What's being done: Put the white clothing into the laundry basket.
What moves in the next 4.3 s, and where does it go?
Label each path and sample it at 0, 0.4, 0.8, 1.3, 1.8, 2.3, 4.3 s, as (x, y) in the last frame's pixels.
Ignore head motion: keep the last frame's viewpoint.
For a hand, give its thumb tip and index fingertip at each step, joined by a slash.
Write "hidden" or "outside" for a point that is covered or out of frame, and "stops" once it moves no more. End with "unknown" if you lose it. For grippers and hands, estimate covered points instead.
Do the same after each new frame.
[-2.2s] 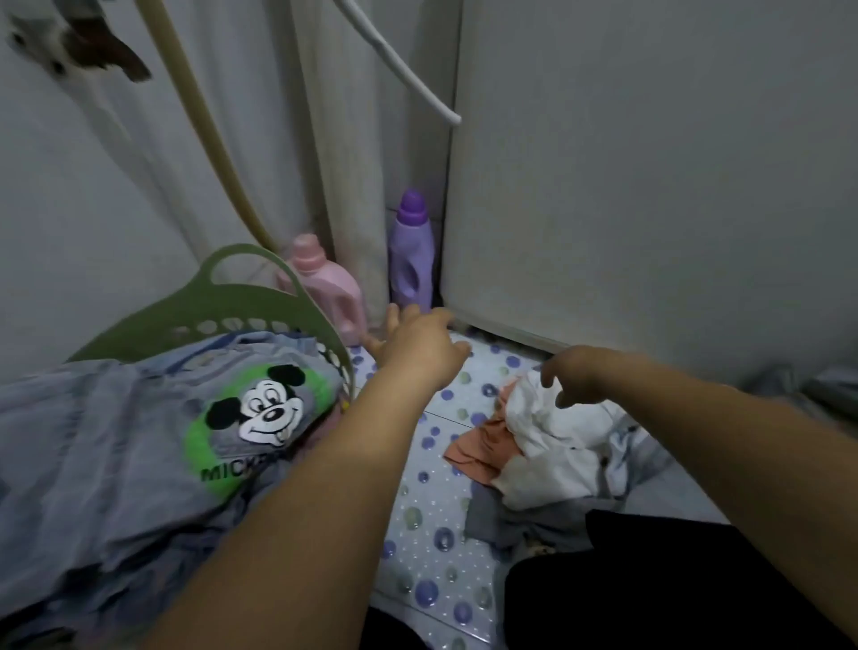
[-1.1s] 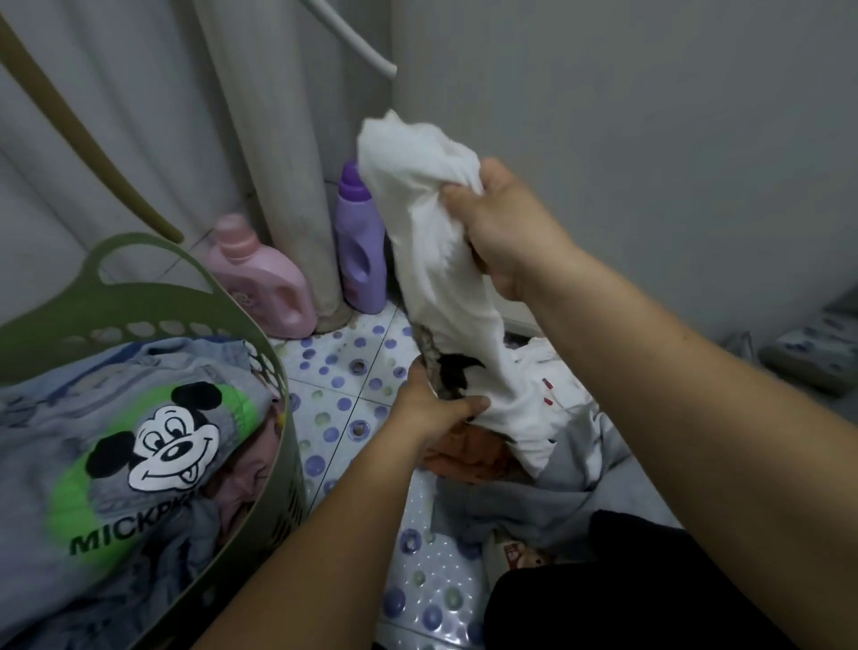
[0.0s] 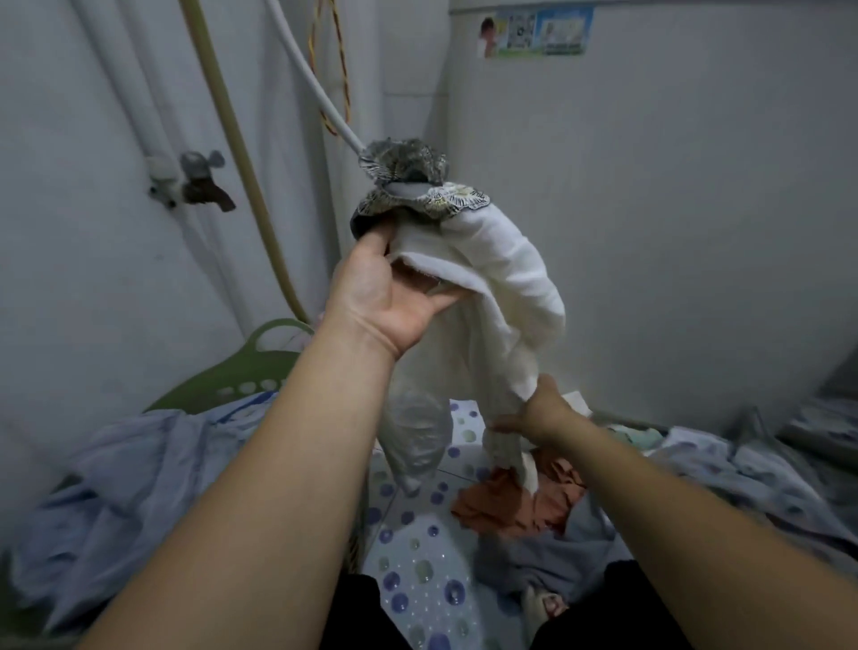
white garment with patterned collar: (476, 308) (348, 310) (171, 365) (250, 433) (233, 441) (212, 453) (263, 494)
left hand: (404, 215)/(441, 211) (194, 205)/(225, 213) (25, 217)/(35, 236) (224, 444)/(203, 380) (268, 519)/(245, 466) (263, 539)/(249, 485) unknown
right hand: (485, 421)/(518, 382) (442, 305)/(429, 302) (198, 195)/(162, 180) (318, 422)/(340, 410) (296, 554)/(332, 444) (306, 369)/(305, 362) (282, 520)/(268, 491)

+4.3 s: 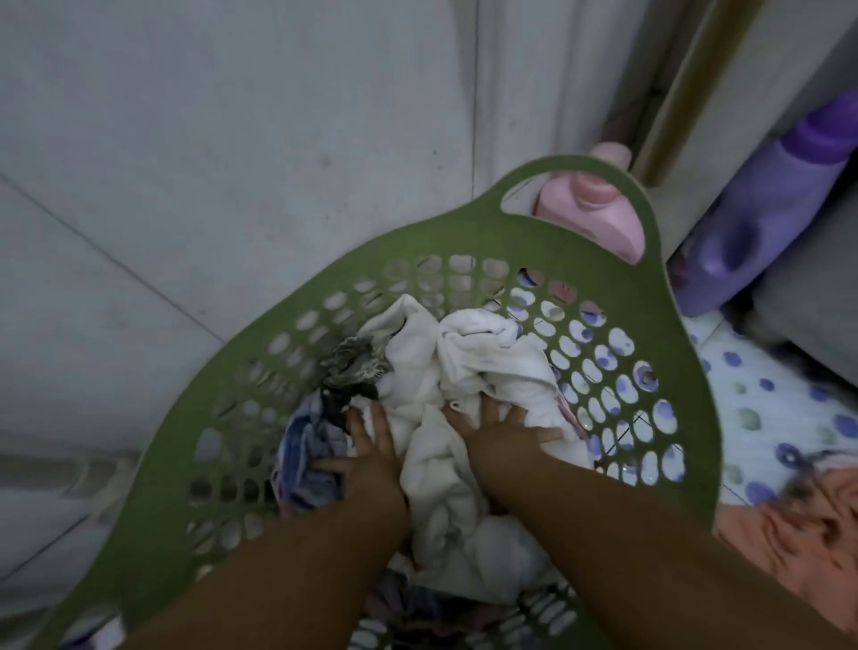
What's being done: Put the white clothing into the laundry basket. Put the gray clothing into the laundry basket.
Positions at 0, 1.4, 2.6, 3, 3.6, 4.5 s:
white garment with patterned collar: (449, 415) (515, 537) stops
right hand: (465, 456)/(452, 403) outside unknown

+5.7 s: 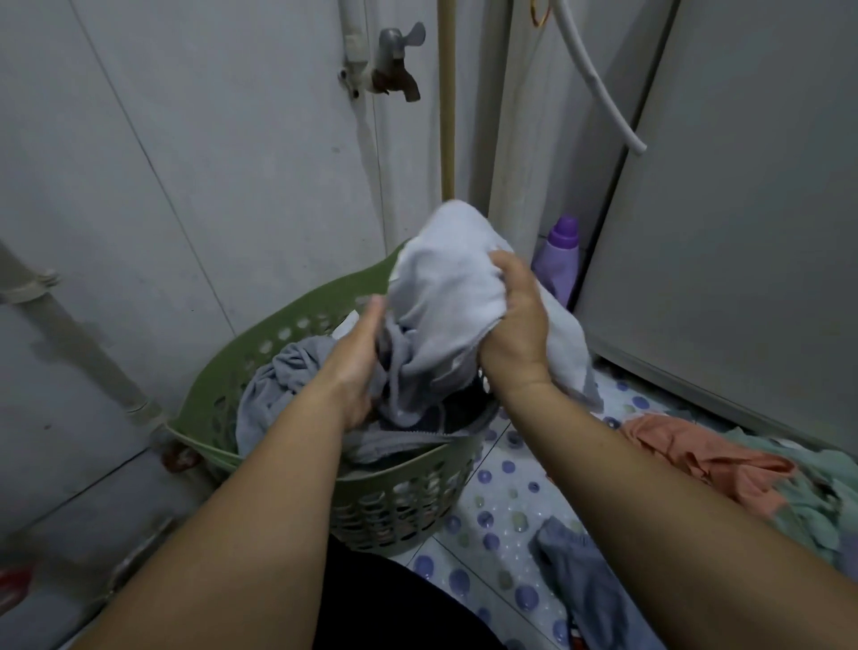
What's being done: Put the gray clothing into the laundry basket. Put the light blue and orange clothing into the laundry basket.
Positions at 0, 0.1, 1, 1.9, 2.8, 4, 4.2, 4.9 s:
plain gray garment: (429, 335) (405, 319) (390, 389) (320, 379) (344, 371) stops
light blue and orange clothes: (590, 590) (590, 590) (590, 590) (590, 590) outside (662, 583) (647, 571) (741, 332)
left hand: (391, 296)/(428, 311) (324, 278)/(382, 279) (313, 400)/(317, 379) (487, 365)/(494, 335) outside/(625, 582) (593, 579)/(598, 591) (586, 568)/(596, 577) (657, 299)/(668, 276)

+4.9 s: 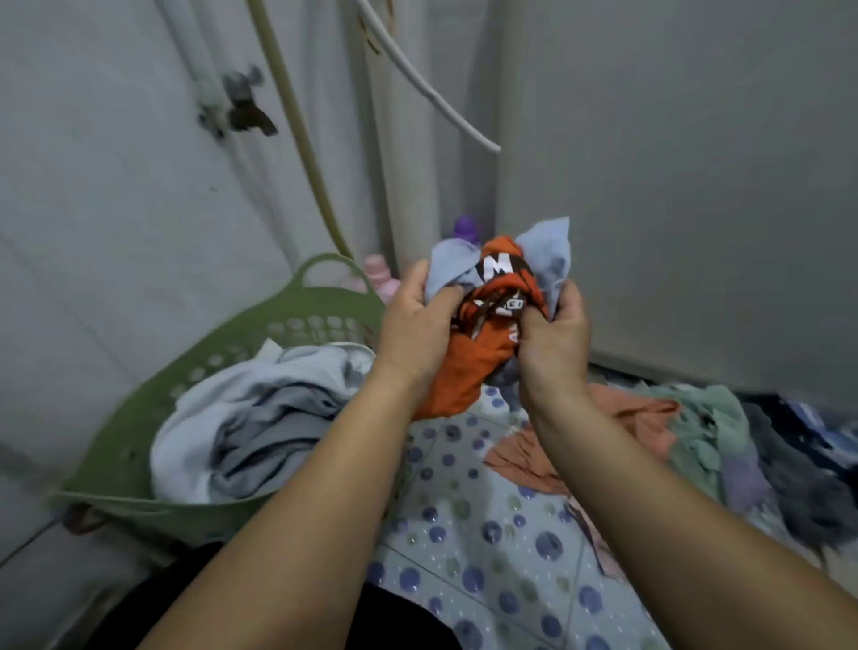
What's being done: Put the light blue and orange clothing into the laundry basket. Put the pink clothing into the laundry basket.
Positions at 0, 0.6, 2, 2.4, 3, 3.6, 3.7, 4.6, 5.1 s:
light blue and orange clothes: (489, 302) (280, 331) (278, 319) (302, 335) (181, 341) stops
salmon-colored garment: (610, 429) (610, 429) (610, 429) (610, 429) (613, 430) (599, 417) (610, 397) (492, 382) (513, 405)
pale pink garment: (601, 543) (601, 543) (601, 543) (601, 543) (601, 543) (601, 543) (601, 543) (603, 486) (599, 445)
left hand: (469, 284)/(476, 263) (315, 352)/(292, 343) (338, 383)/(334, 360) (309, 357)/(293, 351) (582, 406)/(590, 403) (611, 445)/(562, 386) (606, 438)/(565, 398) (519, 368)/(475, 351) (530, 382)/(494, 360)
right hand: (519, 306)/(521, 283) (352, 340)/(359, 321) (366, 262)/(373, 264) (371, 344)/(364, 342) (678, 431)/(676, 421) (639, 361)/(635, 360) (662, 331)/(653, 330) (600, 441)/(597, 406) (590, 351)/(584, 348)

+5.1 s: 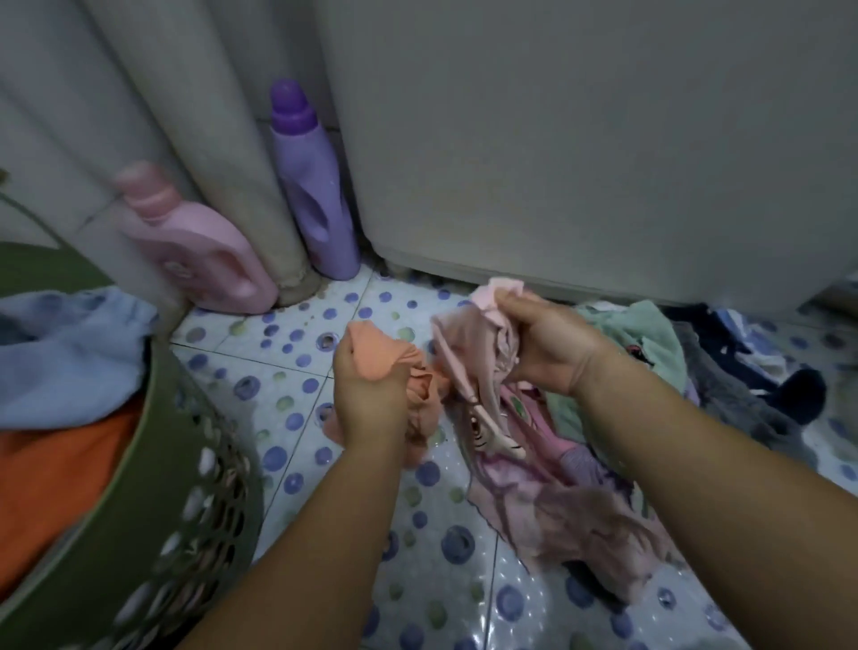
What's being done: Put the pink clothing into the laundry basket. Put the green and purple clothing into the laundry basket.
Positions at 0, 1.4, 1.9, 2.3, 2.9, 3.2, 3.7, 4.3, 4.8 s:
salmon-colored garment: (395, 375) outside outside stops
pale pink garment: (509, 436) outside outside outside outside outside (48, 443) stops
mint green garment: (637, 342) (637, 342) (637, 342) (637, 342) (637, 342) (637, 342) (637, 342) (637, 342) (609, 405)
purple striped garment: (695, 492) (695, 492) (695, 492) (695, 492) (695, 492) (695, 492) (695, 492) (661, 487) (685, 513)
left hand: (405, 357)/(350, 326) outside outside outside outside outside (317, 355)/(313, 316) (606, 461)/(590, 443) (621, 369)/(625, 396)
right hand: (490, 294)/(480, 293) (74, 590)/(98, 364) (124, 472)/(103, 481) outside (14, 458)/(5, 463) (129, 402)/(90, 425) (533, 426)/(514, 416) (669, 403)/(680, 419) (688, 392)/(702, 400)

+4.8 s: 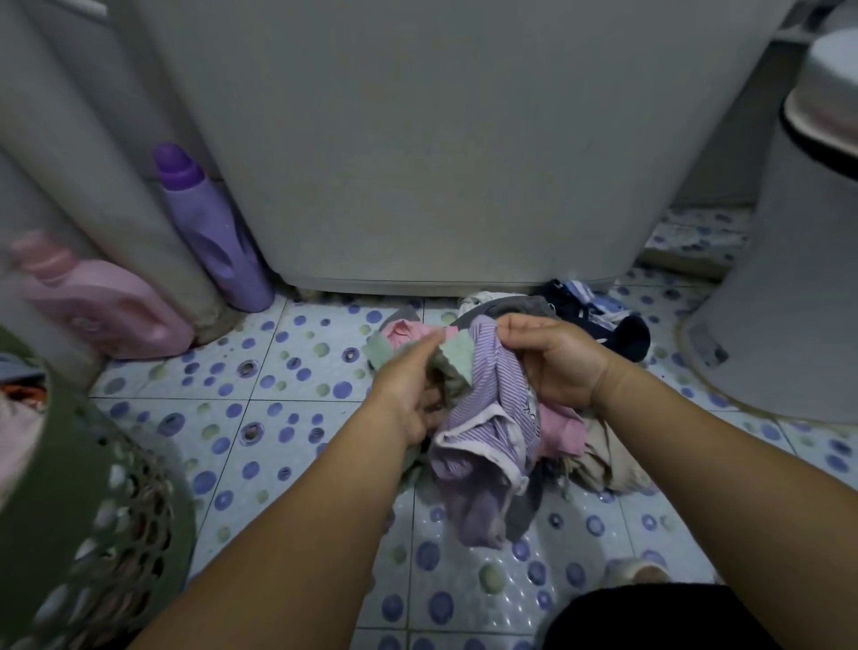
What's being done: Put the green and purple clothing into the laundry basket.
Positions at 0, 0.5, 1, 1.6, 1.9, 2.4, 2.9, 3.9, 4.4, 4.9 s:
mint green garment: (449, 362) (389, 386) (351, 406) (383, 420) (384, 426) (374, 418) (304, 369) outside outside outside
purple striped garment: (489, 422) (493, 410) (438, 387) (299, 412) (302, 412) (286, 434) (228, 405) outside outside outside
left hand: (448, 332)/(456, 352) (355, 301)/(358, 294) (328, 325)/(311, 333) (271, 346)/(215, 313) (273, 362)/(220, 328) (259, 399)/(212, 368) (242, 372)/(187, 325) outside outside outside
right hand: (489, 339)/(490, 340) (516, 352)/(521, 352) (463, 269)/(468, 273) (481, 369)/(482, 365) (450, 421)/(449, 408) (391, 444)/(386, 413) (297, 340)/(288, 336) outside outside outside

